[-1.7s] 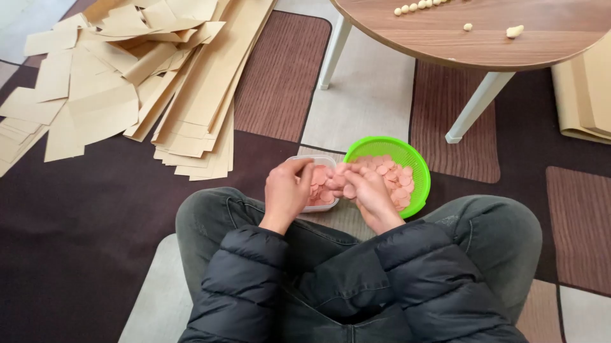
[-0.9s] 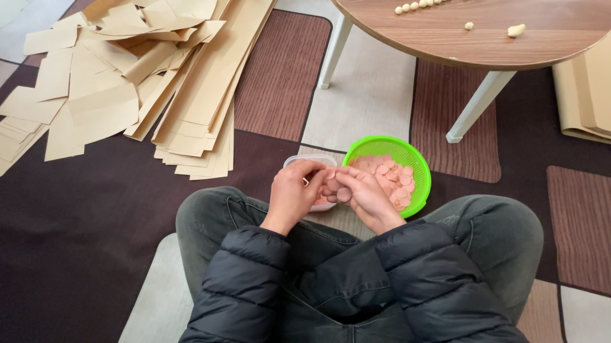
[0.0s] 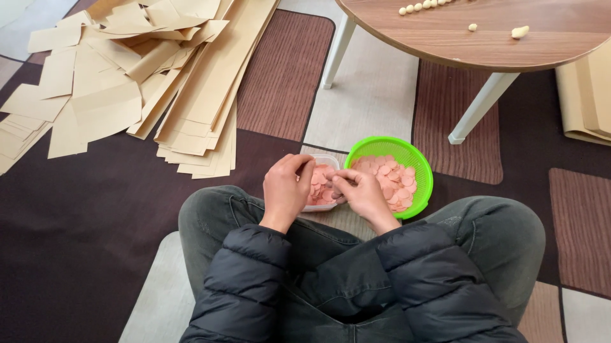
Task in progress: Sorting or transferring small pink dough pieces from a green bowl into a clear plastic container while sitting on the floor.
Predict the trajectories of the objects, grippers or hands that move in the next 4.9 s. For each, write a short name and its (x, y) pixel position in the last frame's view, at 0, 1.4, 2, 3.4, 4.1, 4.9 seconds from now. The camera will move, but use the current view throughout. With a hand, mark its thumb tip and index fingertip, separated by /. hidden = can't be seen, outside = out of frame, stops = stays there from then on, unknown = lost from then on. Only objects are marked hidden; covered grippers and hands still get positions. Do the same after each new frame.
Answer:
handful of pink dough discs: (333, 179) (335, 182) (337, 182) (339, 173) (337, 182) (350, 190)
left hand: (313, 165)/(313, 163) (323, 172)/(325, 169) (324, 174)/(325, 170) (319, 170)/(324, 166) (328, 175)/(328, 166) (306, 166)/(308, 160)
right hand: (334, 179)/(331, 177) (336, 177)/(333, 173) (339, 174)/(335, 170) (345, 167)/(338, 172) (338, 172)/(330, 176) (370, 151)/(348, 157)

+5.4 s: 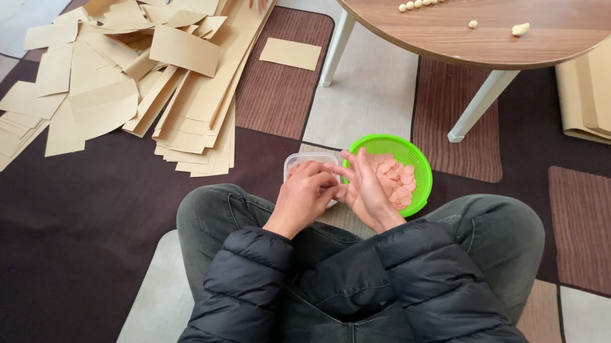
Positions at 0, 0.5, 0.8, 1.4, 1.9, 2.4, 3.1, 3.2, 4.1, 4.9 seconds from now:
handful of pink dough discs: (342, 191) (330, 174) (332, 171) (335, 171) (330, 176) (335, 172) (335, 171) (337, 177) hidden hidden
left hand: (338, 191)/(334, 188) (323, 177)/(325, 172) (326, 178)/(326, 175) (313, 167)/(315, 162) (326, 176)/(327, 172) (326, 174)/(327, 173) (295, 166)/(297, 163) (306, 171)/(306, 165) (312, 179)/(310, 184) (318, 162)/(317, 158)
right hand: (365, 149)/(343, 152) (335, 174)/(330, 175) (339, 170)/(333, 171) (337, 173)/(335, 169) (336, 173)/(327, 176) (340, 169)/(336, 170) (338, 173)/(337, 168) (336, 176)/(335, 170) (361, 159)/(357, 157) (371, 171)/(369, 148)

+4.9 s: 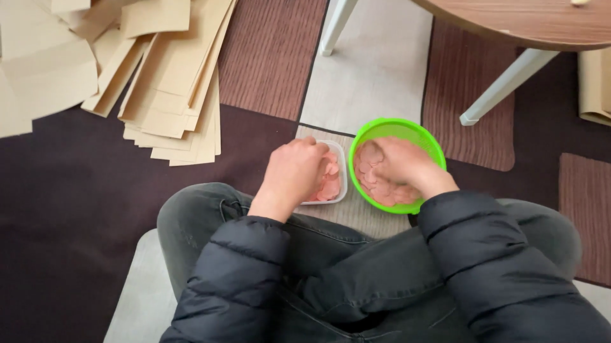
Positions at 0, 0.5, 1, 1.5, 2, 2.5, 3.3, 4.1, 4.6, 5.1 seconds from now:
handful of pink dough discs: hidden (368, 167) (367, 165) (374, 160) (376, 165) (360, 168) (348, 172) (349, 169) (356, 163) (345, 169)
left hand: (323, 161)/(321, 156) (325, 167)/(320, 162) (328, 175)/(322, 168) (326, 176)/(323, 170) (336, 176)/(337, 164) (348, 182)/(350, 167) (340, 171)/(338, 167) (343, 171)/(340, 171) (323, 161)/(325, 161) (328, 176)/(329, 168)
right hand: (377, 169)/(375, 143) (375, 172)/(374, 157) (368, 176)/(368, 158) (373, 160)/(378, 154) (375, 156)/(374, 152) (353, 169)/(346, 164) (348, 169)/(346, 171) (348, 171)/(345, 165) (360, 154)/(354, 155) (354, 162)/(345, 159)

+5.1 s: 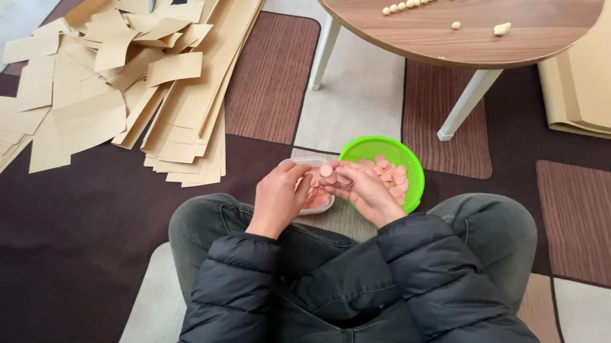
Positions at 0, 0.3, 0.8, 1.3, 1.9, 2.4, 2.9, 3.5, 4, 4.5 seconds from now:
handful of pink dough discs: (328, 173) (325, 180) (330, 176) (325, 179) (327, 173) (327, 174) (321, 183) stops
left hand: (310, 178)/(311, 172) (317, 178)/(317, 169) (300, 166)/(301, 165) (311, 183)/(310, 173) (291, 171)/(291, 169) (300, 180)/(303, 173) (313, 189)/(312, 183) (306, 183)/(304, 181) (312, 184)/(309, 176) (312, 186)/(313, 185)
right hand: (336, 167)/(328, 165) (329, 177)/(321, 171) (340, 168)/(332, 161) (333, 171)/(322, 164) (331, 167)/(325, 165) (319, 177)/(317, 170) (313, 175)/(313, 177) (322, 173)/(321, 174) (321, 176)/(319, 180) (322, 176)/(321, 181)

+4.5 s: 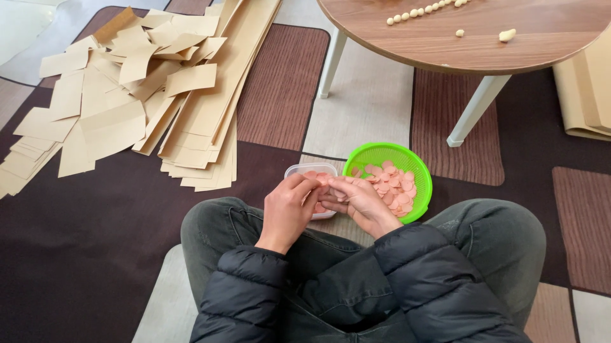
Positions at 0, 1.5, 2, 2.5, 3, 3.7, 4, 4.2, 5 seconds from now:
handful of pink dough discs: (327, 185) (345, 181) (330, 189) (328, 188) (329, 190) (336, 182) (325, 189) (323, 190) (328, 182)
left hand: (320, 190)/(321, 189) (303, 184)/(303, 183) (332, 196)/(329, 184) (326, 192)/(323, 192) (329, 193)/(325, 194) (308, 182)/(306, 181) (314, 188)/(315, 175) (317, 190)/(317, 182) (311, 185)/(313, 177)
right hand: (332, 181)/(330, 186) (352, 171)/(340, 164) (337, 182)/(325, 171) (334, 185)/(320, 171) (334, 184)/(321, 173) (342, 171)/(333, 171) (324, 197)/(316, 175) (323, 198)/(315, 176) (336, 177)/(331, 172)

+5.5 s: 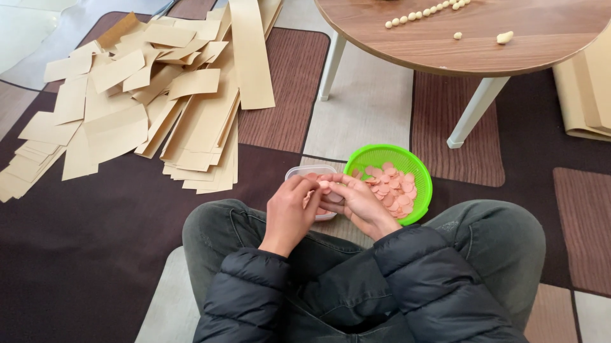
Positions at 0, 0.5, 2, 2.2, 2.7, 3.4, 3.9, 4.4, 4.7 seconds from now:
handful of pink dough discs: (327, 188) (334, 182) (324, 187) (324, 187) (332, 187) (324, 184) (323, 185) (340, 174) (337, 176)
left hand: (322, 191)/(319, 191) (304, 181)/(307, 178) (318, 192)/(316, 182) (315, 192)/(314, 190) (309, 185)/(312, 182) (321, 192)/(322, 191) (318, 191)/(319, 189) (298, 185)/(301, 184) (299, 190)/(296, 193)
right hand: (329, 183)/(322, 178) (340, 182)/(335, 173) (326, 193)/(324, 177) (327, 194)/(323, 179) (336, 185)/(332, 177) (325, 187)/(323, 183) (322, 187)/(320, 183) (345, 176)/(341, 171) (342, 179)/(341, 172)

